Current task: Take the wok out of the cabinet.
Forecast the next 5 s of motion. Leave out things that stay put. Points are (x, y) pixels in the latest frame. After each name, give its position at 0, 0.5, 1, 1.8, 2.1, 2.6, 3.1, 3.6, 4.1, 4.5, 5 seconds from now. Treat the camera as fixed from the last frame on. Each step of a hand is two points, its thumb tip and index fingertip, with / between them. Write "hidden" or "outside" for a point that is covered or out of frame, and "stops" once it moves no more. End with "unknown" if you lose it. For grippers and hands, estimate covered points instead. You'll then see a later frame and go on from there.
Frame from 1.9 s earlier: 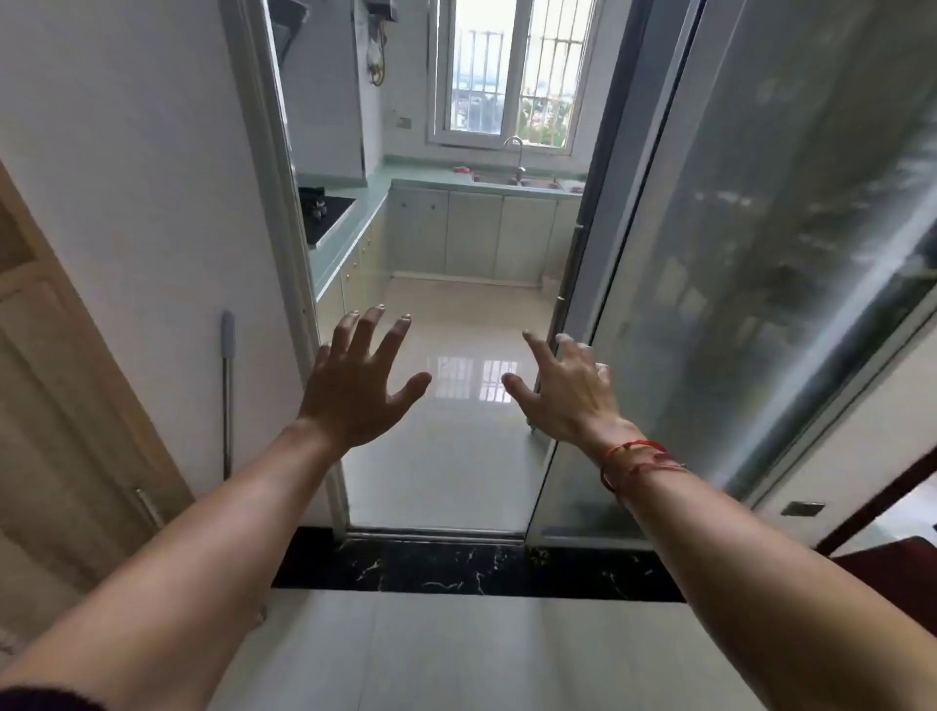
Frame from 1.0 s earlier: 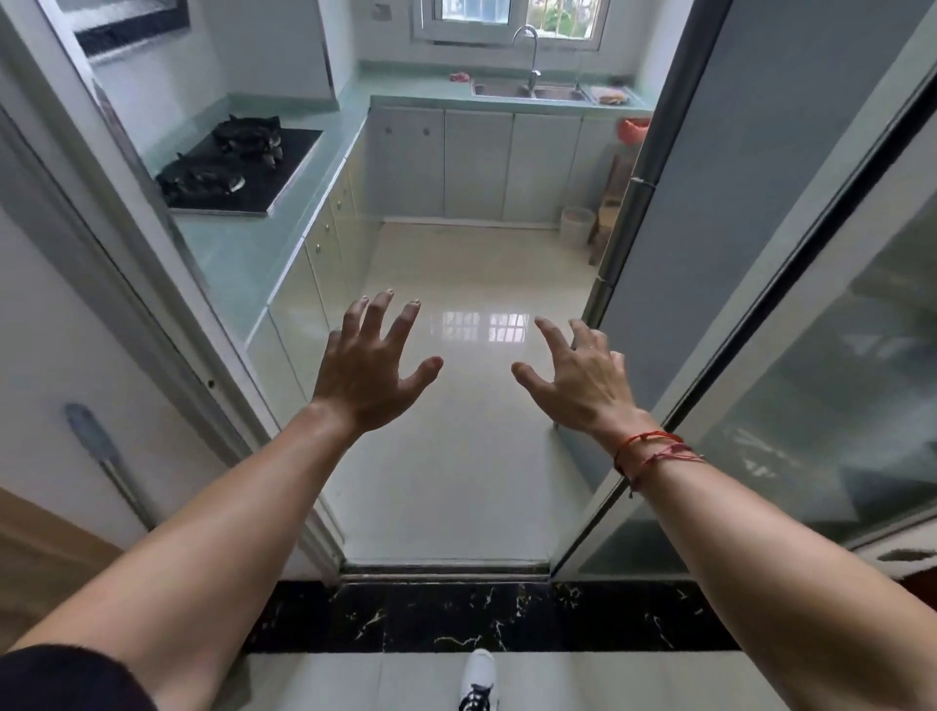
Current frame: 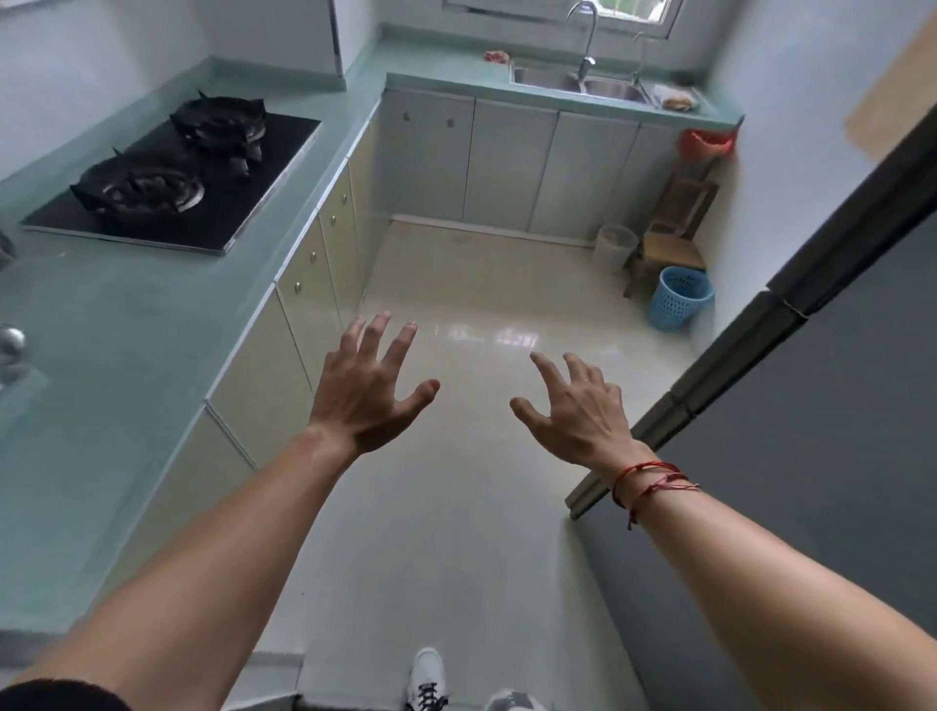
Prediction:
pale green cabinet door: (268, 384) (268, 384) (268, 384) (268, 384) (268, 384) (268, 384) (268, 384) (274, 365) (288, 365) (321, 368) (347, 351)
left hand: (433, 380)/(406, 329) (410, 306)/(382, 279) (370, 286)/(331, 279) (259, 333)/(215, 336) (254, 340)/(206, 352) (235, 360)/(187, 367) (228, 376)/(186, 370) stops
right hand: (516, 395)/(537, 348) (476, 312)/(486, 281) (422, 280)/(415, 258) (308, 302)/(283, 284) (293, 308)/(265, 296) (276, 325)/(256, 311) (228, 363)/(224, 364) (224, 368)/(220, 364) (282, 368)/(275, 366) (334, 352)/(331, 350) (383, 305)/(367, 305)

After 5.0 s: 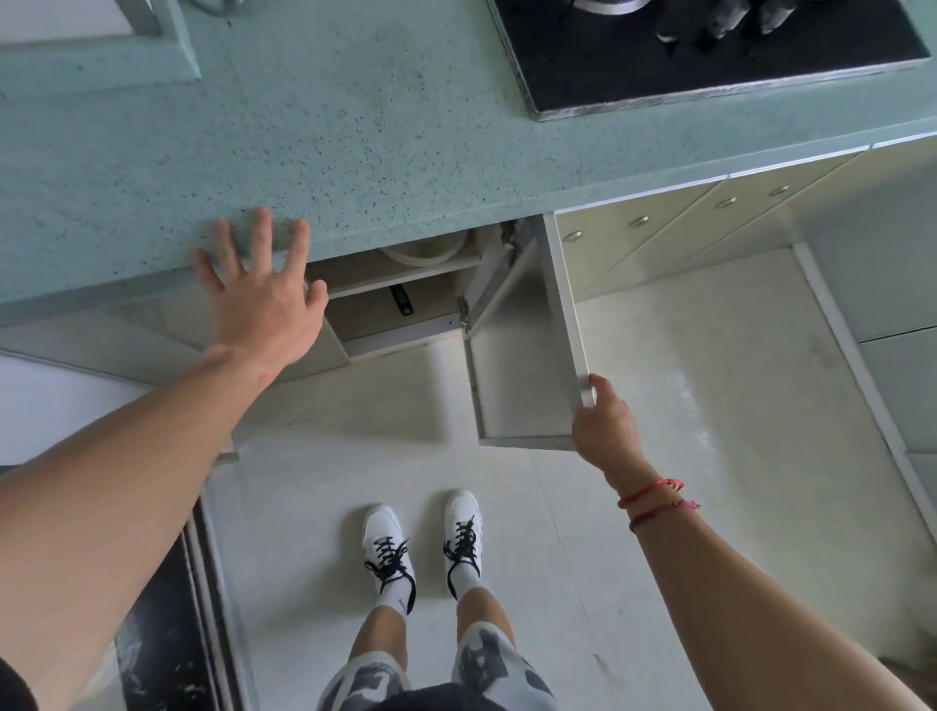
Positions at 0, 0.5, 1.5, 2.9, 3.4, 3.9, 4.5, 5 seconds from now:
black wok with long handle: (400, 298) (400, 298) (400, 298) (378, 263) (392, 287) (392, 285) (406, 330) (414, 355)
pale green cabinet door: (530, 344) (548, 340) (490, 340) stops
left hand: (316, 282)/(296, 224) (323, 282)/(298, 219) (386, 343)/(356, 304) (379, 295)/(359, 292) (421, 321)/(423, 319) (403, 323)/(404, 332) (393, 292)/(383, 279) (375, 277)/(366, 270)
right hand: (589, 413)/(581, 378) (586, 414)/(624, 380) (467, 330)/(492, 285) (398, 302)/(402, 291) (416, 348)/(422, 341) (403, 330)/(408, 336) (426, 372)/(436, 384) (444, 399)/(457, 410)

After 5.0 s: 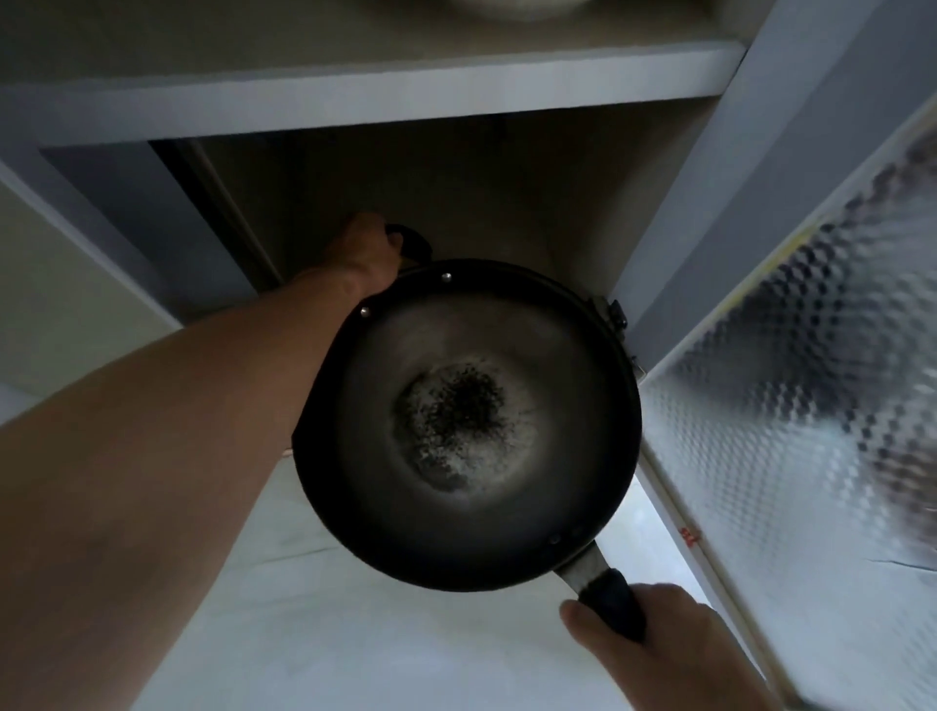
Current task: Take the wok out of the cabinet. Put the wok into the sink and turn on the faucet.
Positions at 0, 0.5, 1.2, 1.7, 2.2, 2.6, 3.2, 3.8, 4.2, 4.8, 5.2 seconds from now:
black wok with long handle: (467, 425) (490, 461) outside hidden hidden hidden hidden hidden hidden hidden hidden
left hand: (394, 230)/(379, 224) (394, 259)/(385, 248) (305, 196)/(282, 236) unknown
right hand: (558, 592)/(601, 641) (650, 695)/outside unknown

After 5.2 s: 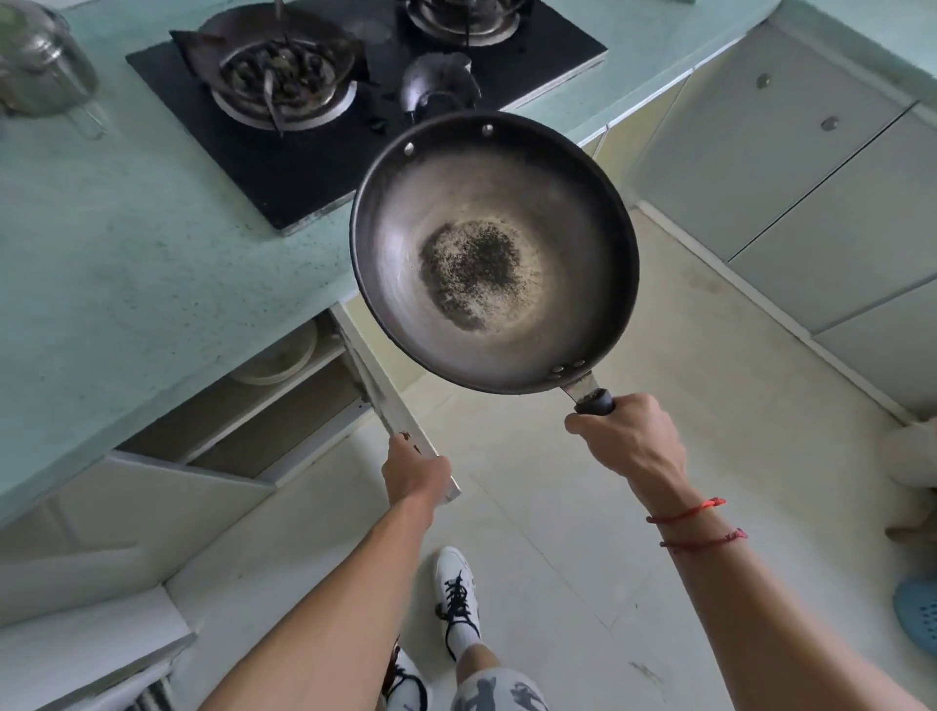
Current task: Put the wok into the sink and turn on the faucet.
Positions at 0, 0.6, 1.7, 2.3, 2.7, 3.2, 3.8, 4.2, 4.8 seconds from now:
black wok with long handle: (493, 252) (327, 267) (211, 238) (219, 256) (226, 273) (261, 273) (390, 277) (545, 266) (755, 370)
pale green cabinet door: (388, 399) (335, 439) (268, 434) (269, 432) (266, 435) (266, 435) (266, 435) (266, 435) hidden
left hand: (435, 465)/(422, 448) (304, 523)/(316, 512) (131, 458)/(96, 380) (102, 454)/(96, 383) (108, 446)/(87, 392) outside (191, 104)/(187, 122) (381, 124)/(387, 135) (608, 166)/(605, 202)
right hand: (571, 426)/(595, 440) (444, 434)/(476, 441) (343, 394)/(375, 399) (354, 395)/(383, 396) (368, 403)/(399, 404) (424, 392)/(460, 386) (578, 382)/(610, 371) (723, 385)/(744, 377) outside

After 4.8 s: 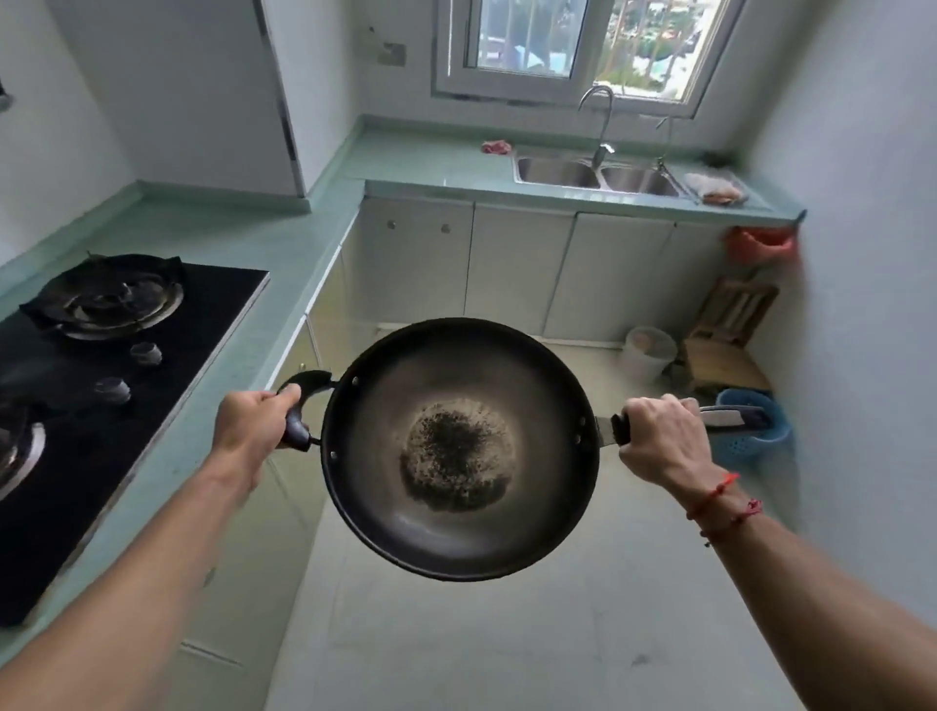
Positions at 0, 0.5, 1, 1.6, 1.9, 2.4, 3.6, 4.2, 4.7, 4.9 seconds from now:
black wok with long handle: (460, 447) (581, 421) (643, 375) (615, 282) (613, 242) (621, 202) (576, 147) (565, 154) (556, 165) (554, 170)
left hand: (296, 392)/(307, 419) (429, 351)/(434, 379) (498, 313)/(505, 332) (505, 237)/(512, 251) (517, 200)/(524, 213) (541, 168)/(547, 175) (520, 126)/(522, 129) (518, 135)/(522, 136) (510, 150)/(515, 153) (509, 154)/(513, 156)
right hand: (633, 436)/(632, 435) (766, 422)/(757, 422) (814, 380)/(799, 378) (738, 292)/(728, 292) (718, 252)/(713, 252) (708, 207)/(702, 206) (637, 146)/(636, 149) (616, 152)/(613, 153) (606, 164)/(603, 163) (603, 168)/(601, 167)

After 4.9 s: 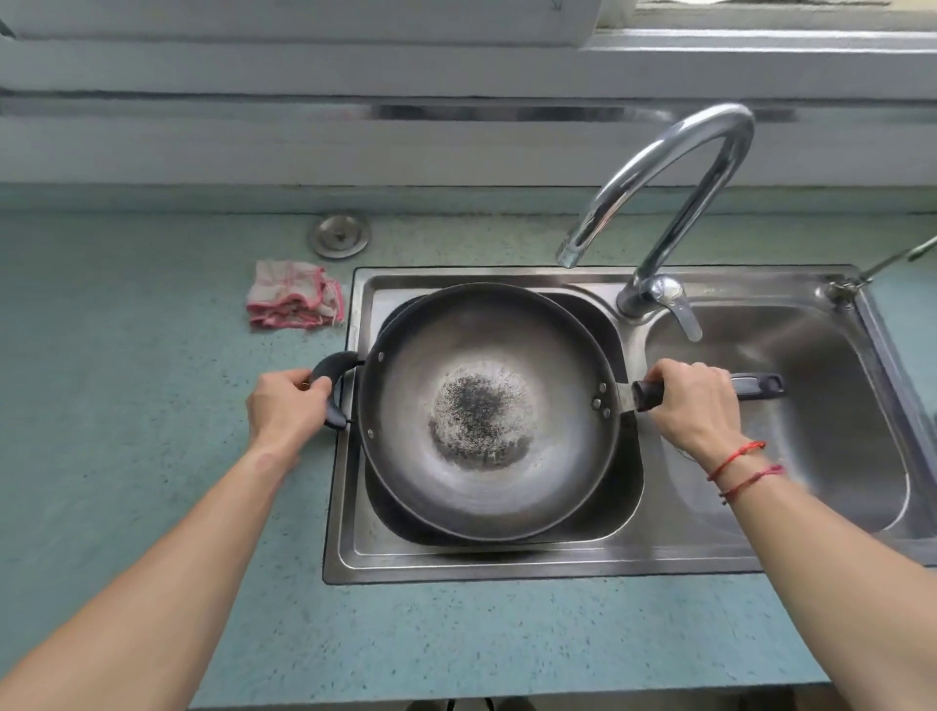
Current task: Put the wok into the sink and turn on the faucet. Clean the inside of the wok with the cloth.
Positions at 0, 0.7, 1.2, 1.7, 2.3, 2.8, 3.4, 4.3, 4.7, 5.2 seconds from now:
pink and white cloth: (296, 296) (296, 296) (296, 296) (303, 293) (313, 309) (356, 321) (385, 342) (454, 382) (514, 413) (528, 399)
left hand: (321, 381)/(332, 398) (329, 383)/(339, 398) (270, 296)/(236, 308) (295, 284)/(260, 302) (303, 301)/(293, 307) (342, 337)/(344, 326) (374, 355)/(375, 347) (455, 406)/(444, 373) (450, 406)/(446, 387) (345, 367)/(328, 352)
right hand: (659, 403)/(653, 392) (664, 408)/(647, 391) (653, 403)/(640, 373) (637, 394)/(627, 371) (630, 368)/(628, 356) (674, 322)/(664, 327) (675, 315)/(667, 318) (500, 385)/(502, 401) (498, 418)/(500, 407) (514, 424)/(525, 397)

